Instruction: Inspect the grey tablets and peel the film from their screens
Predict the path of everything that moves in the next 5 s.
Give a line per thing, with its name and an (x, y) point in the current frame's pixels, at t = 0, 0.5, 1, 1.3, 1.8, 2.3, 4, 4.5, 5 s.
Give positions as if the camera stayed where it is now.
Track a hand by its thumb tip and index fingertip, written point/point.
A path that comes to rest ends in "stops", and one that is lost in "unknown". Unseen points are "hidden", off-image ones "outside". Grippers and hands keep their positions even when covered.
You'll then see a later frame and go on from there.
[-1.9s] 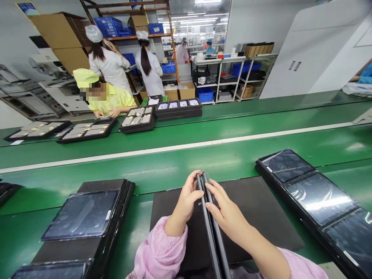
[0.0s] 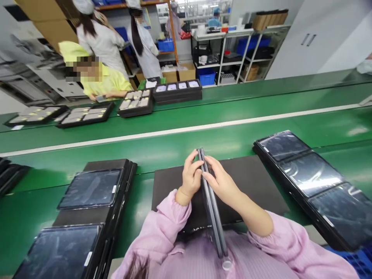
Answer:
grey tablet with film: (214, 203) hidden hidden (256, 232) (255, 246) (262, 239) (317, 226) (220, 208) (208, 200)
grey tablet with film: (209, 205) (211, 207) (220, 218) (220, 206) (223, 209) (217, 197) (248, 194) (220, 196) (196, 197)
left hand: (199, 170)/(204, 162) (202, 202)/(201, 179) (199, 175)/(205, 157) (201, 166)/(203, 150) (200, 173)/(202, 152) (197, 165)/(193, 144) (232, 222)/(226, 188) (202, 210)/(198, 199) (205, 217)/(201, 204)
right hand: (204, 172)/(202, 157) (222, 197)/(216, 170) (220, 168)/(204, 147) (219, 158)/(203, 142) (218, 162)/(205, 145) (217, 158)/(203, 140) (273, 145)/(247, 163) (226, 170)/(238, 182) (224, 213)/(228, 225)

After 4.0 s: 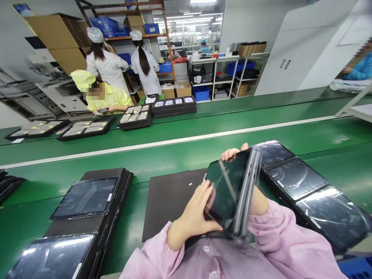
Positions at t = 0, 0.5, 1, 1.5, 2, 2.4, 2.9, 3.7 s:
grey tablet with film: (251, 192) (195, 189) (187, 186) (217, 190) (235, 185) (225, 176) (225, 176) (234, 189)
grey tablet with film: (230, 191) (210, 196) (189, 201) (170, 205) (175, 199) (189, 196) (202, 189) (180, 199)
left hand: (217, 219)/(213, 189) (191, 207)/(188, 200) (194, 214)/(191, 205) (176, 203)/(175, 202) (167, 211)/(164, 205) (174, 211)/(175, 200) (188, 212)/(187, 206) (168, 190)/(166, 184)
right hand: (245, 148)/(228, 164) (212, 172)/(223, 183) (208, 208)/(213, 219) (231, 181)/(226, 178) (215, 188)/(212, 186) (211, 178)/(222, 185) (193, 214)/(191, 222) (235, 180)/(237, 177)

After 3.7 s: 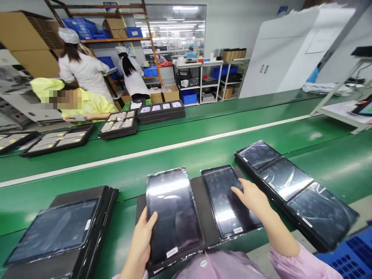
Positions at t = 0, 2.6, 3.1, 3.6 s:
grey tablet with film: (230, 200) (310, 192) stops
grey tablet with film: (173, 215) (275, 160) stops
black foam sheet: (203, 211) (291, 172) (288, 174) (288, 174)
left hand: (158, 210)/(155, 202) (245, 151)/(238, 147) unknown

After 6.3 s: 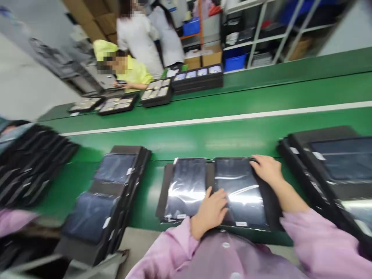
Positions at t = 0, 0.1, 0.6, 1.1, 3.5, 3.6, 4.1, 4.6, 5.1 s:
grey tablet with film: (186, 188) (186, 188) (186, 188) (186, 188) hidden hidden (193, 206) (189, 203) (198, 204)
grey tablet with film: (239, 192) (237, 190) (237, 189) (233, 185) (199, 183) (205, 187) (200, 211) (196, 211) (197, 186)
left hand: (228, 210)/(229, 206) (222, 201)/(227, 199) (215, 185)/(209, 170) (216, 178)/(209, 159) (175, 196)/(175, 189) (179, 198)/(176, 192) (175, 222)/(178, 200) (175, 219)/(175, 199) (177, 176)/(184, 178)
right hand: (257, 164)/(258, 157) (264, 166)/(266, 159) (245, 185)/(244, 187) (264, 212)/(249, 205) unknown

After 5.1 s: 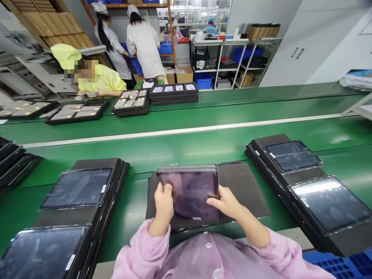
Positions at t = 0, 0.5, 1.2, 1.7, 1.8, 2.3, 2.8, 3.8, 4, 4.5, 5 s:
grey tablet with film: (189, 194) (205, 209) (200, 207) (201, 209) (201, 208) (201, 207) (201, 206) (202, 206) (203, 205) stops
left hand: (172, 185)/(176, 187) (192, 168)/(189, 159) (189, 168)/(188, 161) (189, 167)/(188, 161) (190, 167)/(189, 161) (192, 173)/(189, 160) (193, 178)/(189, 160) stops
right hand: (206, 198)/(206, 192) (196, 180)/(194, 178) (191, 167)/(190, 161) (191, 166)/(191, 161) (191, 166)/(190, 161) (192, 172)/(190, 161) (193, 178)/(190, 161) (197, 176)/(191, 167) stops

